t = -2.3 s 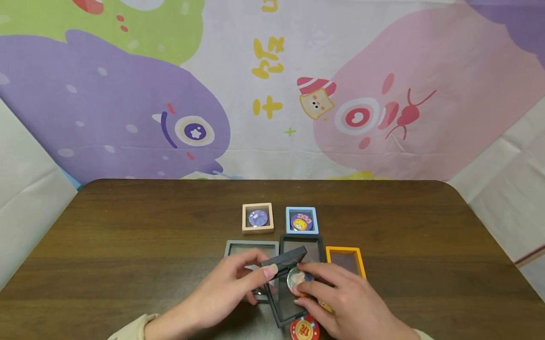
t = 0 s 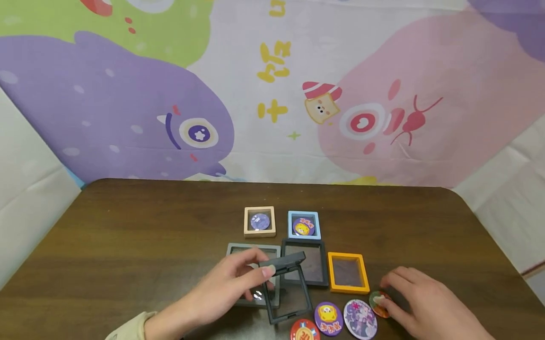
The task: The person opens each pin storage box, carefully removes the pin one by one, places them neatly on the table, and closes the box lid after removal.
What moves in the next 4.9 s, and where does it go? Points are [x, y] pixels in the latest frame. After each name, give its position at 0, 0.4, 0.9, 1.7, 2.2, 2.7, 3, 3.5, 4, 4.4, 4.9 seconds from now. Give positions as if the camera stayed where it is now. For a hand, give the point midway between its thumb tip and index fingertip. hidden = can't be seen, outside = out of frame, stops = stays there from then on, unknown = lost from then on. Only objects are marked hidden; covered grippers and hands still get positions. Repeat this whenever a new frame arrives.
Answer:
small black pin box: [285, 287] [296, 301] [293, 305] [300, 296] [299, 293] [316, 263] [352, 225] [359, 229] [351, 228] stops
left hand: [270, 265] [276, 274] [280, 274] [287, 290] [286, 294] [279, 265] [278, 274] [279, 280] [280, 280] [278, 279] [278, 288]
right hand: [369, 293] [330, 281] [306, 292] [309, 293] [305, 309] [322, 279] [351, 237] [358, 237] [352, 238] [353, 237] [323, 238]

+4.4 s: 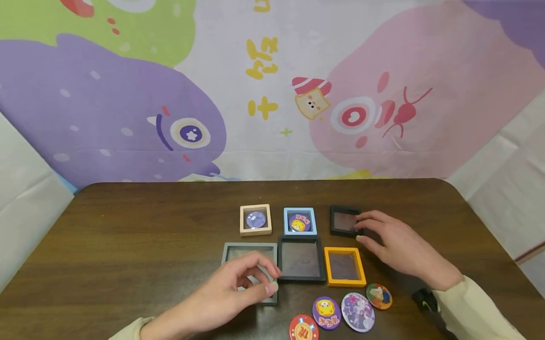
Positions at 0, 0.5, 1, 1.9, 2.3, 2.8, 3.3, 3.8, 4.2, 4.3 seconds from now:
light blue pin box: [300, 222] [300, 222] [298, 221] [298, 220] [300, 219] [303, 221] [299, 230] [284, 291] stops
purple pin with yellow lion: [299, 223] [299, 223] hidden hidden hidden hidden hidden [277, 286] [283, 289] [283, 288]
left hand: [274, 276] [275, 284] [274, 285] [273, 285] [273, 286] [273, 286] [271, 262] [285, 288] stops
right hand: [349, 231] [319, 233] [288, 232] [286, 235] [288, 235] [293, 230] [287, 244] [273, 308] [281, 303] [283, 301]

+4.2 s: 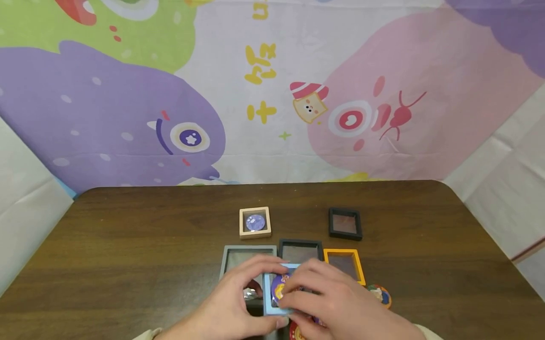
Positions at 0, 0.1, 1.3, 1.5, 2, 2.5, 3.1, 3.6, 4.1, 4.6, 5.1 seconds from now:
light blue pin box: [285, 289] [286, 287] [294, 300] [294, 301] [291, 297] [286, 304] [280, 295] [283, 302] [286, 305] [281, 296] [262, 264]
purple pin with yellow lion: [284, 289] [284, 288] [292, 301] [293, 301] [289, 299] [287, 308] [282, 302] [291, 314] [294, 321] [296, 312] [297, 313]
left hand: [285, 288] [284, 287] [287, 301] [288, 302] [283, 292] [277, 282] [268, 261] [274, 275] [278, 283] [271, 269] [252, 243]
right hand: [281, 304] [283, 302] [300, 283] [300, 281] [297, 275] [295, 281] [292, 282] [284, 318] [282, 327] [288, 321] [288, 319]

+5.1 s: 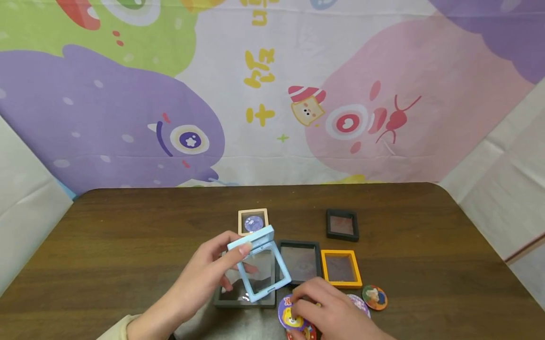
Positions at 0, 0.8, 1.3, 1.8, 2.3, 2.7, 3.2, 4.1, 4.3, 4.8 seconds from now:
light blue pin box: [260, 264] [264, 269] [261, 268] [265, 276] [273, 290] [278, 281] [277, 278] [277, 277] [277, 277] [287, 263]
purple pin with yellow lion: [294, 313] [267, 331] [271, 330] stops
left hand: [251, 243] [254, 248] [252, 246] [256, 252] [263, 265] [266, 276] [267, 279] [268, 281] [270, 282] [267, 269]
right hand: [285, 318] outside [273, 323] [275, 289] [271, 292] [276, 284] [279, 285] [280, 284] [280, 289] [290, 275]

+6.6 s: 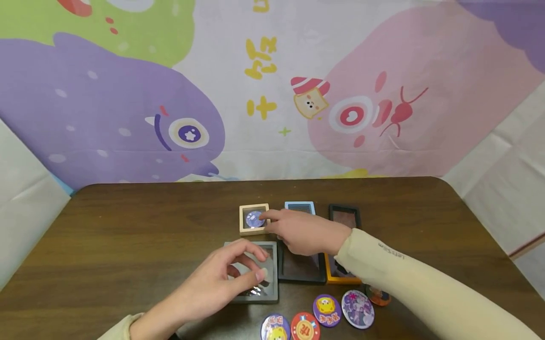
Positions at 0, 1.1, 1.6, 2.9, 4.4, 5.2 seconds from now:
beige pin box: [254, 219] [263, 221] [273, 252] [283, 280] [285, 286] [285, 284]
lavender pin: [255, 219] [264, 221] [273, 252] [282, 278] [284, 285] [284, 283]
left hand: [264, 262] [245, 234] [262, 249] [275, 271] [279, 282] [279, 280]
right hand: [271, 232] [280, 242] [290, 284] [278, 275] [284, 277] [282, 270]

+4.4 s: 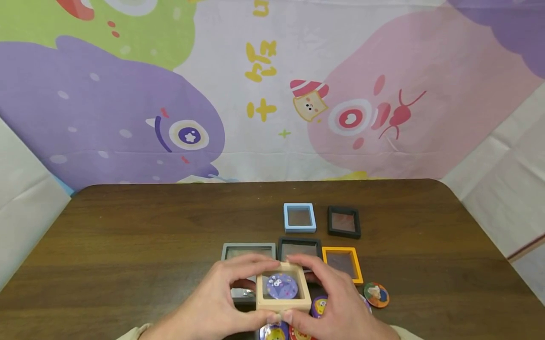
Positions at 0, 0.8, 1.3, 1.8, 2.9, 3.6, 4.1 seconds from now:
lavender pin: [282, 286] [282, 284] [279, 288] [276, 289] [285, 301] [286, 302] [291, 291]
left hand: [277, 283] [278, 281] [271, 268] [263, 257] [269, 264] [272, 270] [269, 265]
right hand: [282, 278] [280, 271] [277, 273] [280, 268] [269, 305] [274, 304] [279, 293]

